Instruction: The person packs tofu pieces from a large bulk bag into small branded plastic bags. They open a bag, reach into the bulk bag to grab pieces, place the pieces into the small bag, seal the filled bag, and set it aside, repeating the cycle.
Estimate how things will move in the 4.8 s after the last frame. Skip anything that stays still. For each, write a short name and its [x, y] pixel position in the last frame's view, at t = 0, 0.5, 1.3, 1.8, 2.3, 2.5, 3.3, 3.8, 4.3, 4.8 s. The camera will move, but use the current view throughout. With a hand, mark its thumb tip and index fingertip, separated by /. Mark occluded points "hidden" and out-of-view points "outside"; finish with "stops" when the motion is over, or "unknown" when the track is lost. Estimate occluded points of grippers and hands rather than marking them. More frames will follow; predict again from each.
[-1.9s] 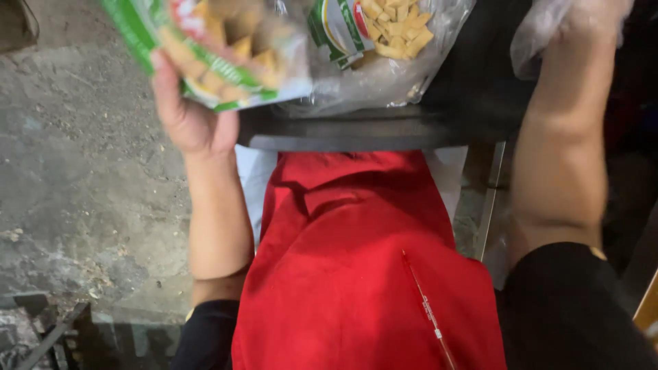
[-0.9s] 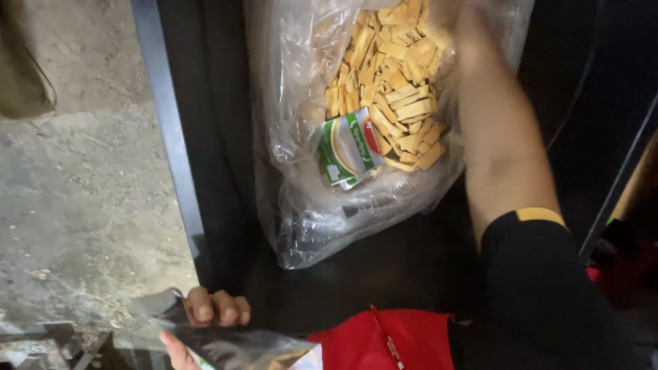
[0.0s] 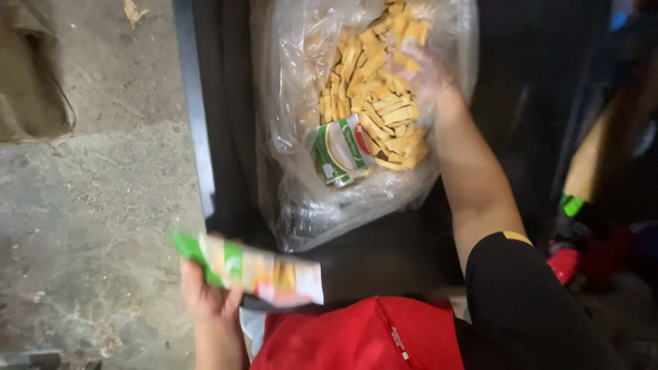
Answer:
green and white branded pouch: [250, 271] [294, 187] [338, 214] [332, 201] [334, 216] [333, 232] [331, 225] [327, 230] [337, 226] [343, 235]
handful of tofu pieces: [409, 49] [449, 139] [396, 259] [430, 203] [423, 255] [411, 247] [426, 237] [402, 213] hidden hidden
left hand: [183, 265]/[211, 241] [241, 204]/[249, 184] [295, 217]/[301, 195] [297, 213]/[292, 186] [302, 229]/[292, 198] [313, 237]/[297, 202] [314, 245]/[291, 207] [310, 251]/[289, 210] [323, 252]/[292, 212] [334, 264]/[295, 210]
right hand: [410, 49]/[402, 35] [428, 159]/[437, 130] [380, 247]/[382, 253] [394, 219]/[414, 181] [407, 263]/[404, 239] [398, 260]/[396, 240] [446, 230]/[438, 208] [431, 217]/[447, 213] [393, 225]/[404, 222] [384, 244]/[412, 227]

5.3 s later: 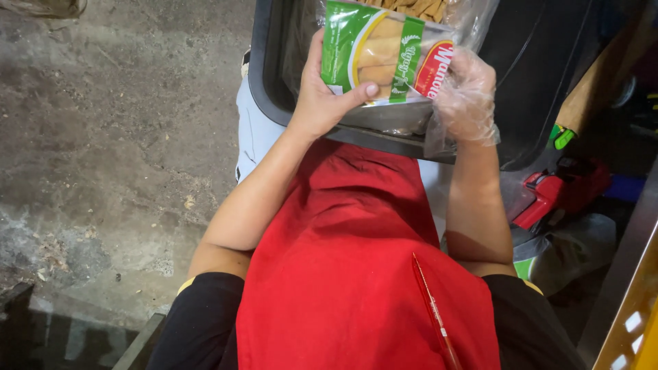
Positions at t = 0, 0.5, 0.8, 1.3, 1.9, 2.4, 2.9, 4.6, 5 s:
green and white branded pouch: [387, 56] [383, 69] [383, 84] [393, 85] [392, 67] [393, 64] [380, 65] hidden hidden
left hand: [377, 88]/[347, 24] [356, 70]/[338, 30] [371, 92]/[347, 53] [375, 104]/[354, 48] [386, 94]/[340, 25] [379, 82]/[353, 26] [364, 76]/[341, 35] [365, 49]/[368, 48] [386, 91]/[391, 72]
right hand: [429, 78]/[431, 57] [444, 69]/[435, 69] [422, 90]/[417, 66] [425, 90]/[429, 72] [434, 55]/[441, 39] [411, 86]/[417, 75] [411, 91]/[411, 79] unknown

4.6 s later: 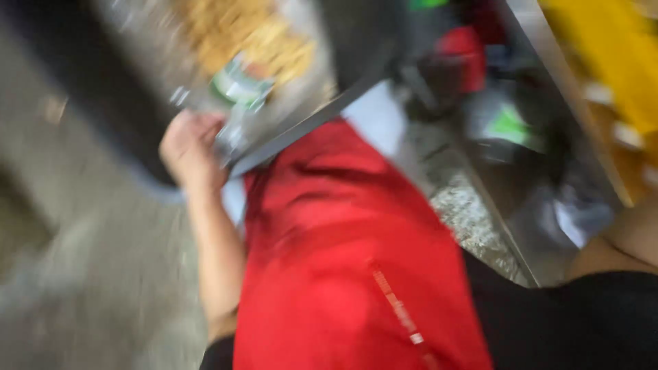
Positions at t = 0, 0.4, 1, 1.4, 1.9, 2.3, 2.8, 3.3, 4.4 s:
green and white branded pouch: [243, 80] [243, 80] [234, 102] [233, 104] [208, 111] [215, 166] [214, 189] [209, 195] [184, 205]
left hand: [185, 119]/[191, 113] [224, 132]/[215, 116] [242, 142]/[223, 119] [240, 141]/[224, 121] [234, 142]/[225, 135] [233, 139]/[226, 133] [238, 140]/[240, 134] [238, 146]/[237, 136] [232, 172]/[227, 163]

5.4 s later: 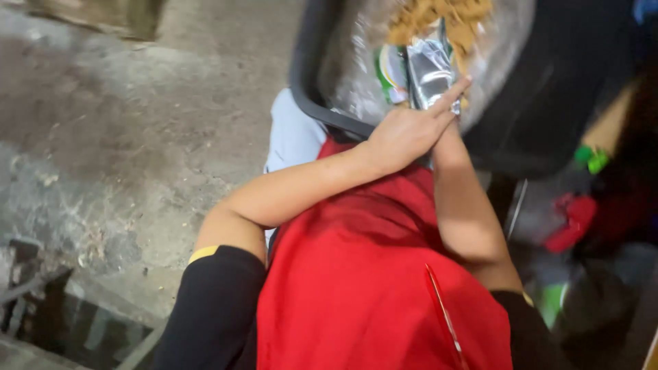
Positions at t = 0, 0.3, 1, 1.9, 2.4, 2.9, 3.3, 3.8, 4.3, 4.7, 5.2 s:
green and white branded pouch: [432, 70] [459, 67] [404, 59] [355, 90] [349, 96] [346, 95] [344, 95] [344, 96] [341, 99] [344, 93] [378, 19]
handful of tofu pieces: hidden hidden hidden hidden hidden hidden hidden hidden hidden [453, 29] outside
left hand: [439, 130]/[443, 121] [446, 132]/[465, 117] [392, 27]/outside [323, 73]/[321, 52] [313, 84]/[316, 60] [314, 79]/[312, 60] [312, 78]/[311, 63] [313, 79]/[309, 61] [310, 82]/[308, 69] [301, 73]/[310, 55] [333, 2]/outside
right hand: [426, 65]/[449, 37] [434, 75]/[445, 48] [402, 93]/[393, 69] [447, 46]/[449, 33] [445, 49]/[448, 35] [456, 37]/[466, 37] [434, 27]/[449, 29] [431, 28]/[438, 33] [461, 37]/[470, 36] [445, 33]/[455, 28] outside

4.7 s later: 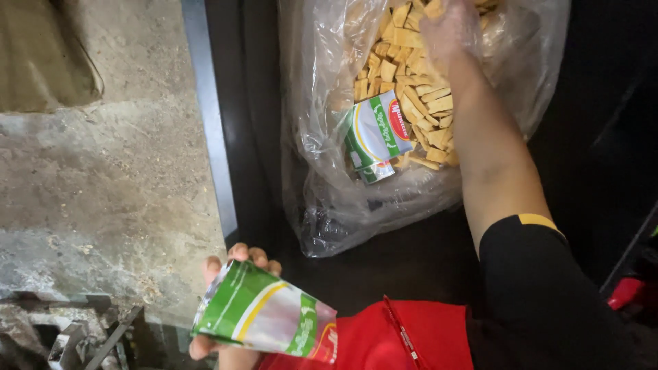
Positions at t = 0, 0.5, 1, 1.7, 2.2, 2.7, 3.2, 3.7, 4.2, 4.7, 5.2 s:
green and white branded pouch: [266, 316] [287, 177] [367, 221] [349, 190] [374, 231] [369, 196] [367, 198] [368, 207] [372, 208] [366, 219] [377, 216]
handful of tofu pieces: [434, 9] [511, 44] [457, 248] [474, 228] [460, 285] [508, 227] [464, 214] [469, 275] [450, 266] [429, 226] [375, 217]
left hand: [199, 356]/[216, 271] [214, 201]/[224, 154] [283, 223]/[304, 181] [285, 208]/[295, 166] [328, 220]/[320, 173] [332, 216]/[316, 173] [330, 218]/[314, 177] [332, 224]/[316, 182] [335, 225]/[319, 182] [336, 225]/[318, 180] [348, 233]/[327, 185]
right hand: [422, 22]/[437, 4] [489, 67]/[507, 43] [428, 239]/[436, 241] [447, 225]/[441, 179] [436, 291]/[430, 260] [542, 194]/[530, 181] [483, 191]/[510, 178] [510, 256]/[507, 247] [475, 261]/[506, 258] [464, 230]/[490, 222] [437, 220]/[445, 203]

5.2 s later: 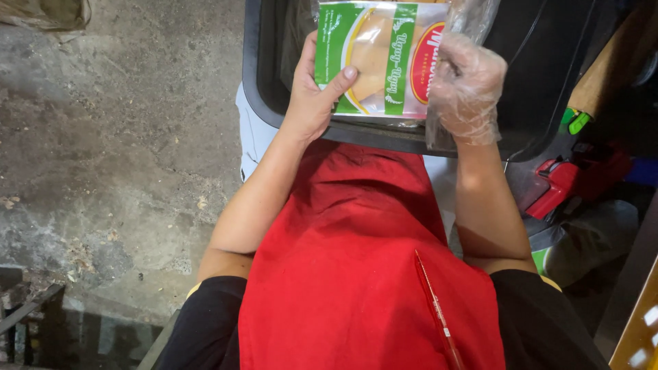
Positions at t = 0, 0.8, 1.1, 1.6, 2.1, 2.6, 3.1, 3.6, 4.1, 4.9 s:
green and white branded pouch: [380, 60] [387, 65] [391, 66] [394, 63] [358, 59] [253, 63] [250, 133] [253, 132] [248, 135] [244, 128]
handful of tofu pieces: [378, 60] [380, 69] [383, 70] [387, 68] [354, 65] [256, 67] [258, 140] [262, 139] [257, 141] [254, 135]
left hand: [356, 70]/[341, 33] [365, 85]/[347, 34] [370, 90]/[350, 38] [374, 95]/[348, 40] [347, 93]/[313, 43] [252, 90]/[220, 50] [241, 134]/[236, 108] [243, 137]/[239, 104] [239, 135]/[232, 104] [229, 124]/[233, 101]
right hand: [426, 61]/[434, 39] [424, 75]/[426, 62] [433, 60]/[435, 43] [444, 59]/[442, 31] [444, 42]/[445, 31] unknown

